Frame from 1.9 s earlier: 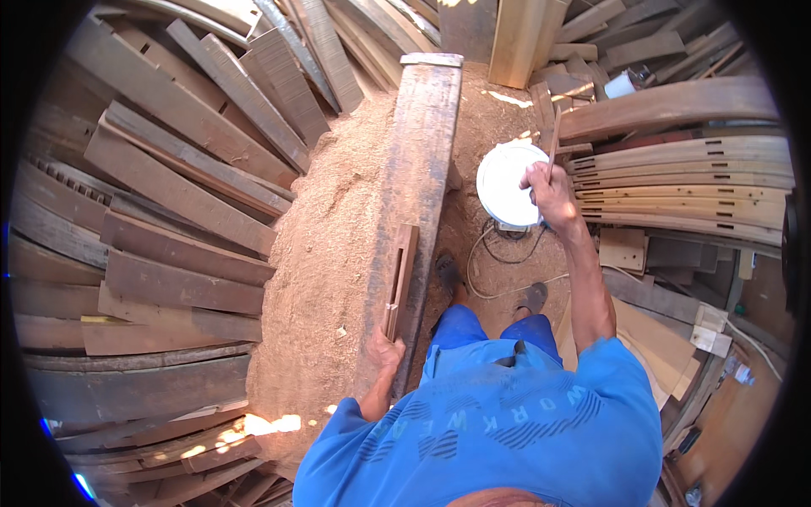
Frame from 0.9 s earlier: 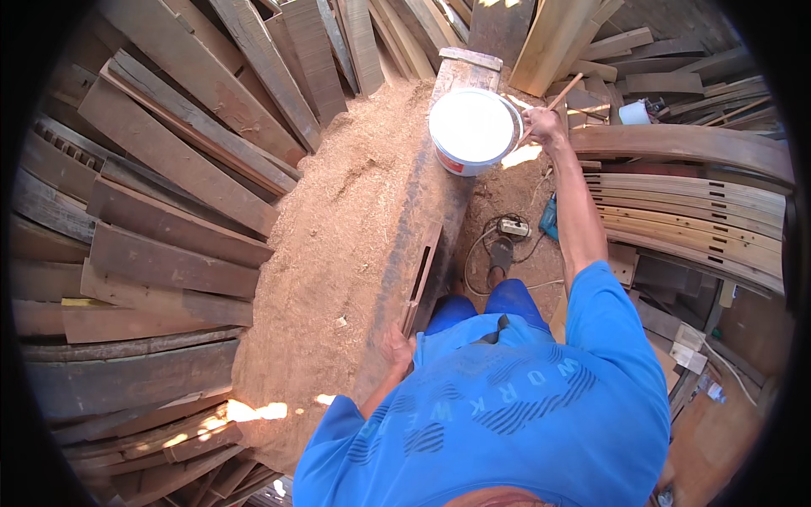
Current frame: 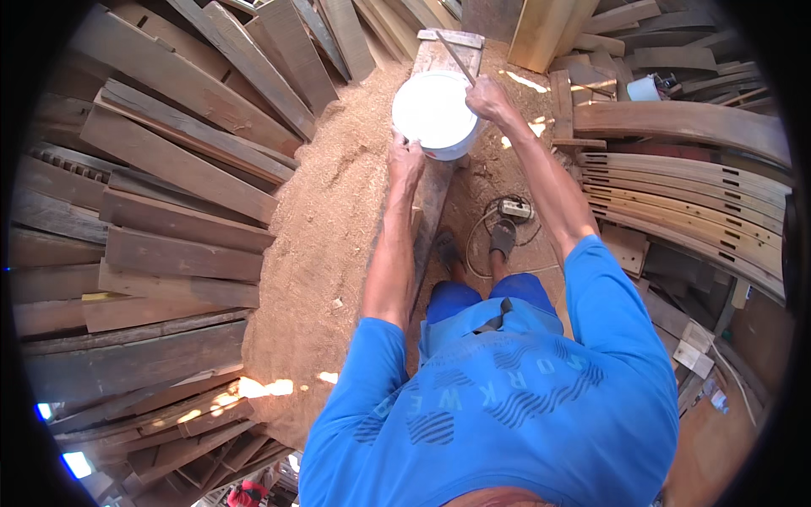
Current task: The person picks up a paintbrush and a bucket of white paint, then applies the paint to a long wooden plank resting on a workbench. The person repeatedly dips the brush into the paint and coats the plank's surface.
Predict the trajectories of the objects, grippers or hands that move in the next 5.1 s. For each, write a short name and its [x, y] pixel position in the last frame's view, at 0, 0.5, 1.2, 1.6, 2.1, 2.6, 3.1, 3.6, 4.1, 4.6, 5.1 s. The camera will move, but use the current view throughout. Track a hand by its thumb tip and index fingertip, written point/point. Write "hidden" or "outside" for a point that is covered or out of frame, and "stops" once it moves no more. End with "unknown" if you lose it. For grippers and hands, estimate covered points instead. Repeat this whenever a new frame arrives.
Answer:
round white lid: [435, 109] [367, 135] [348, 181] [378, 180] [402, 170] stops
thin wooden applicator stick: [460, 65] [465, 85] [542, 197] [565, 243] [537, 174] [458, 89] [435, 102] [449, 97] [464, 86] [413, 208] [413, 233]
long slotted wooden plank: [379, 315] [372, 316] [372, 316] [372, 316] [372, 316] [372, 316] [363, 353] [364, 356] [359, 364] [350, 377] [350, 387]
left hand: [417, 137]/[405, 122] [359, 167]/[338, 153] [335, 197]/[329, 188] [362, 190]/[358, 176] [392, 189]/[384, 181] [388, 289]/[365, 265] [400, 319]/[378, 301] [399, 318]/[378, 300] [403, 311]/[378, 296] [399, 327]/[380, 308] [403, 328]/[379, 307]
right hand: [468, 90]/[473, 96] [458, 82]/[455, 82] [560, 291]/[554, 294] [554, 246]/[550, 248] [549, 199]/[554, 182] [477, 88]/[479, 89] [446, 99]/[445, 103] [467, 97]/[466, 89] [490, 100]/[486, 95] [439, 195]/[434, 191] [423, 218]/[423, 214]

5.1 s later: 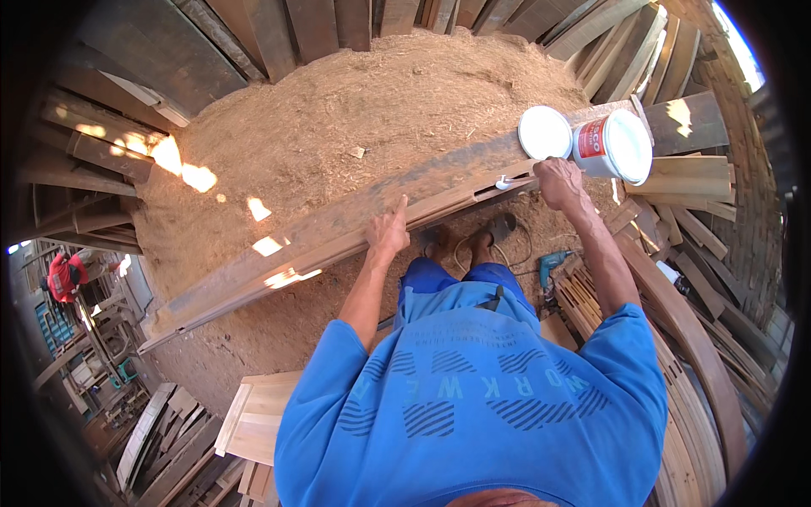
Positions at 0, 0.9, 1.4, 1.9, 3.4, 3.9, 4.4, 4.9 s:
thin wooden applicator stick: [522, 180] [505, 175] [521, 169] [523, 168] [563, 188] [632, 164] [606, 153] [638, 165]
long slotted wooden plank: [352, 241] [339, 247] [335, 247] [334, 249] [357, 238] [397, 224] [399, 222] [389, 226]
right hand: [546, 181]/[545, 179] [526, 176]/[525, 176] [543, 165]/[542, 168] [540, 166]/[541, 169] [593, 204]/[585, 197] [640, 177]/[636, 172] [613, 161]/[611, 159] [640, 181]/[638, 174]

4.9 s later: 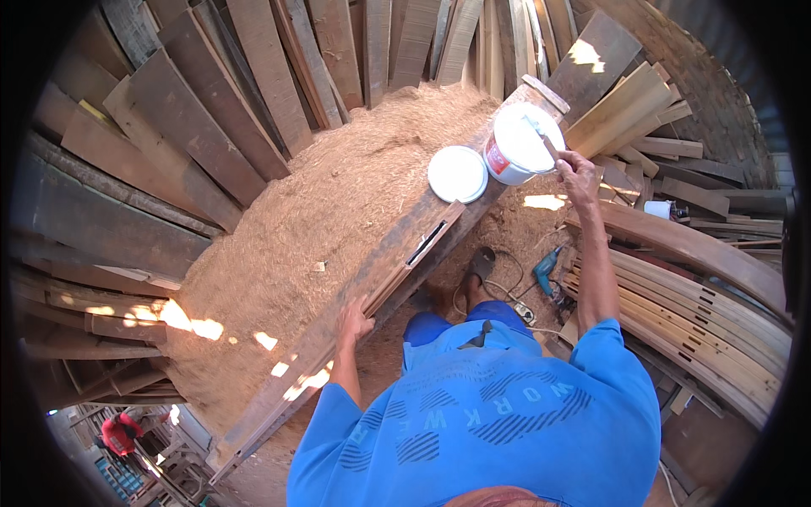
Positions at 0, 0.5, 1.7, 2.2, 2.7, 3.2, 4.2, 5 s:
thin wooden applicator stick: [550, 147] [492, 197] [434, 241] [436, 234] [440, 242] [441, 248] [425, 244] [450, 231]
right hand: [559, 161]/[555, 155] [523, 203]/[516, 197] [455, 232]/[450, 234] [454, 222]/[453, 221] [457, 227]/[459, 228] [459, 241]/[462, 241] [440, 228]/[445, 232] [465, 228]/[466, 227]

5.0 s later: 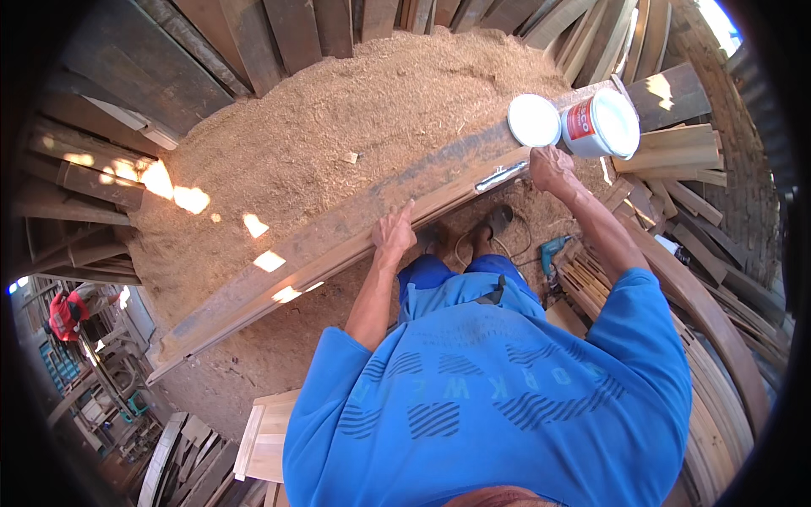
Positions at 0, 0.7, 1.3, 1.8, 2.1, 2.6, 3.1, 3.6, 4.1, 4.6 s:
thin wooden applicator stick: [518, 167] [510, 160] [509, 176] [512, 162] [493, 165] [518, 158] [507, 185] [508, 183] [501, 193] [489, 199]
long slotted wooden plank: [354, 248] [348, 246] [351, 251] [348, 247] [343, 245] [342, 246] [336, 248] stops
right hand: [536, 171]/[534, 170] [523, 152]/[523, 155] [526, 181]/[526, 181] [532, 163]/[532, 167] [517, 159]/[516, 162] [539, 155]/[538, 158] [526, 203]/[524, 198] [514, 202]/[512, 197] [511, 210]/[510, 207] [507, 212]/[505, 208]

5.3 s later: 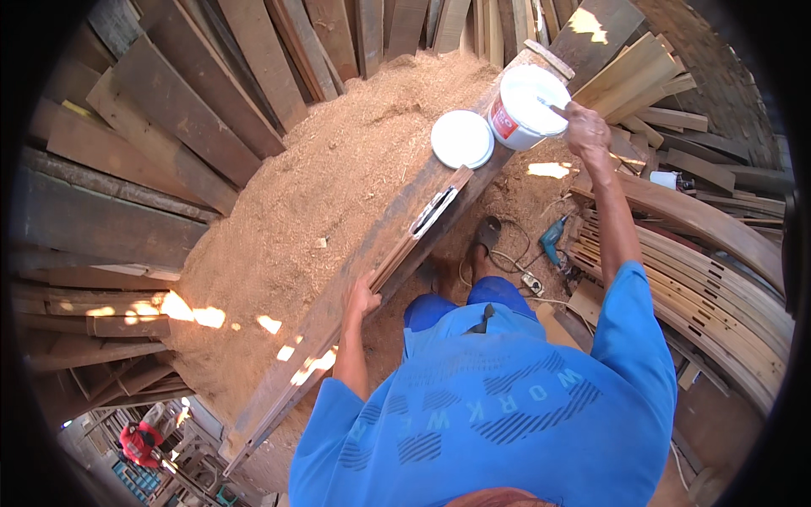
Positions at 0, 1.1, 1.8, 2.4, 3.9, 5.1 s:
thin wooden applicator stick: [558, 110] [539, 125] [465, 202] [431, 218] [421, 225] [441, 201]
right hand: [573, 114]/[572, 113] [545, 136]/[542, 128] [488, 193]/[480, 193] [445, 212]/[447, 210] [435, 218]/[435, 218] [458, 190]/[461, 190]

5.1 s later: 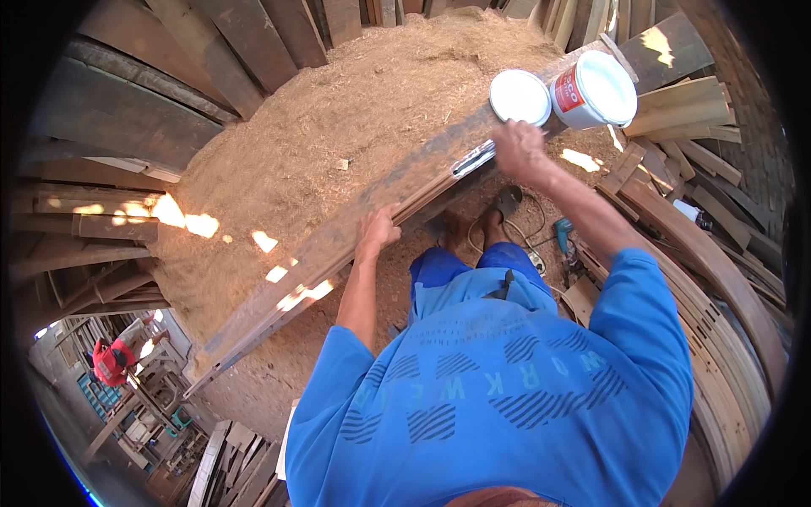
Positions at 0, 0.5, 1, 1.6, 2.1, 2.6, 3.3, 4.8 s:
thin wooden applicator stick: [487, 150] [495, 143] [499, 156] [475, 151] [494, 143] [499, 140] [526, 159] [487, 147]
right hand: [507, 144]/[510, 145] [511, 129]/[510, 131] [524, 153]/[523, 153] [493, 143]/[495, 147] [513, 134]/[513, 135] [519, 129]/[519, 129] [545, 180]/[541, 172] [502, 140]/[504, 142]

